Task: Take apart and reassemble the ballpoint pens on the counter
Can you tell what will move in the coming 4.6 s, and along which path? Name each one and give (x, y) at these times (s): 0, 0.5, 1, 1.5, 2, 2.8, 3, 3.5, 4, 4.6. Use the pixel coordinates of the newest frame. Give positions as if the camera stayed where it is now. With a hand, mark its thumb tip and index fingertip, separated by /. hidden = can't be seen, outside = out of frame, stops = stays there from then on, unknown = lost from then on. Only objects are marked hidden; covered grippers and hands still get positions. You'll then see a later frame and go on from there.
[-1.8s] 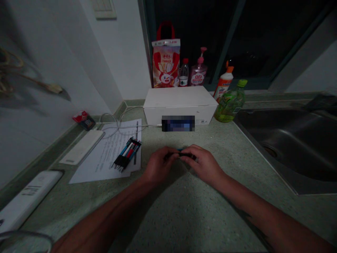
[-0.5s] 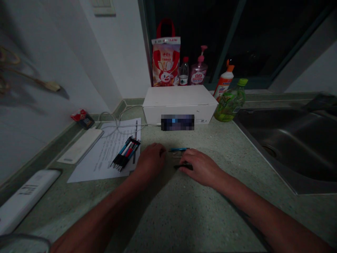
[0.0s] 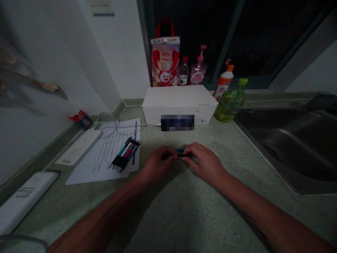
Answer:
black pen grip section: (186, 156) (185, 153) (186, 153) (183, 152) (183, 152) (187, 168) stops
left hand: (175, 156)/(176, 157) (176, 157)/(177, 155) (175, 156)/(176, 154) (174, 155)/(175, 154) (174, 154)/(175, 154) (167, 154)/(169, 153) (167, 153)/(168, 154) (166, 156)/(167, 158) (171, 159)/(172, 161) (168, 154)/(169, 155)

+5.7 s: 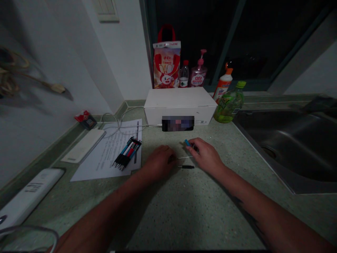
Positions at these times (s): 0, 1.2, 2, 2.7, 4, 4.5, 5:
blue ballpoint pen (barrel): (191, 145) (190, 143) (187, 142) (184, 149) stops
black pen grip section: (187, 167) (187, 167) (165, 140) (173, 148) (176, 150) stops
thin white pen refill: (183, 157) (181, 138) (179, 141) hidden hidden hidden hidden
left hand: (174, 160)/(174, 159) (174, 152)/(176, 144) (161, 141)/(164, 140) (169, 148)/(172, 149) (171, 150)/(172, 149) stops
right hand: (188, 147)/(186, 146) (191, 146)/(185, 141) (195, 147)/(183, 141) (186, 151)/(180, 150) (185, 151)/(182, 153) stops

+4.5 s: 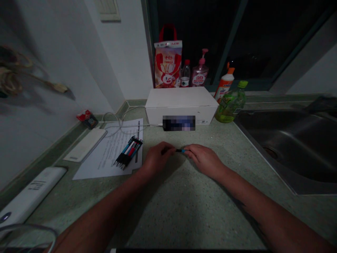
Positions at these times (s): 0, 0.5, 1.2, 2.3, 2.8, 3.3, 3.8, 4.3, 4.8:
blue ballpoint pen (barrel): (184, 150) (184, 151) (184, 151) (190, 147) (188, 142) (205, 134) stops
black pen grip section: (177, 150) (177, 150) (177, 151) (185, 158) (184, 153) (198, 145) (209, 138) (210, 142) (210, 142)
left hand: (172, 150)/(173, 149) (172, 150)/(172, 150) (173, 151)/(174, 152) (182, 166)/(183, 166) (182, 164)/(183, 163) (182, 165)/(185, 158) (182, 166)/(186, 159) (181, 163)/(185, 158) (160, 147)/(162, 144)
right hand: (185, 152)/(182, 152) (186, 152)/(182, 152) (185, 153)/(182, 154) (190, 141)/(194, 135) (184, 147)/(183, 138) (208, 137)/(212, 131) (204, 135)/(207, 130) (178, 140)/(177, 128) (180, 141)/(177, 130)

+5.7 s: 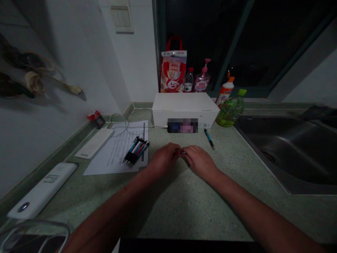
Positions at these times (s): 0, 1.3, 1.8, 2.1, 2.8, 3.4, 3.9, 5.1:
red ballpoint pen (barrel): (182, 151) (189, 151) (189, 152) (187, 152) (189, 150) (189, 148) (183, 150) (182, 149)
black pen grip section: hidden (178, 152) (178, 152) (177, 152) (174, 151) (177, 158) stops
thin white pen refill: hidden hidden hidden hidden (181, 150) (186, 158) stops
right hand: (182, 154)/(180, 153) (186, 152)/(184, 153) (186, 153)/(184, 153) (185, 154)/(183, 153) (188, 150)/(185, 150) (188, 149)/(185, 148) (184, 151)/(180, 149) (183, 150)/(182, 149)

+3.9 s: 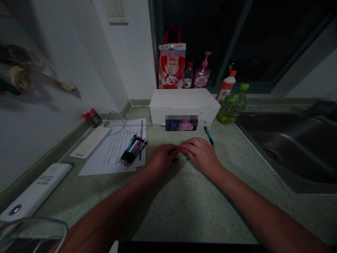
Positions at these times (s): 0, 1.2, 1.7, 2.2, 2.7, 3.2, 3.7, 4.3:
black pen grip section: (175, 160) (175, 160) (176, 159) (188, 149) (189, 149) (189, 153) (182, 152) (185, 148)
thin white pen refill: (184, 158) (184, 158) (183, 154) (183, 150) (183, 152) (183, 156) stops
left hand: (176, 151)/(179, 151) (173, 151)/(174, 153) (176, 160)/(176, 161) (172, 150)/(174, 149) (170, 150)/(172, 151) (171, 149)/(173, 147) (181, 155)/(182, 149) (178, 151)/(180, 149)
right hand: (183, 149)/(179, 148) (182, 149)/(181, 148) (184, 158)/(184, 159) (191, 151)/(189, 151) (192, 152)/(190, 154) (187, 156)/(185, 153) (185, 153)/(183, 154) (188, 148)/(186, 150)

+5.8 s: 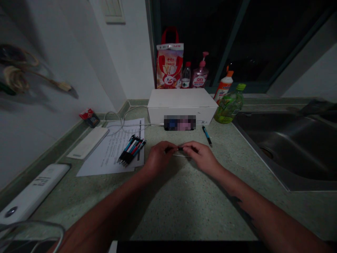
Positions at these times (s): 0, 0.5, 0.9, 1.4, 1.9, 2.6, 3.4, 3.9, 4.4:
black pen grip section: (182, 148) (187, 148) (184, 162) (185, 156) (186, 150) (183, 149) (182, 149) (182, 149) (186, 149)
left hand: (174, 149)/(177, 150) (169, 147)/(171, 148) (160, 151)/(162, 153) (167, 150)/(169, 151) (176, 151)/(177, 152) stops
right hand: (184, 148)/(181, 149) (185, 151)/(182, 150) (181, 165)/(178, 161) (182, 159)/(181, 157) (184, 152)/(184, 152) (184, 151)/(181, 150) stops

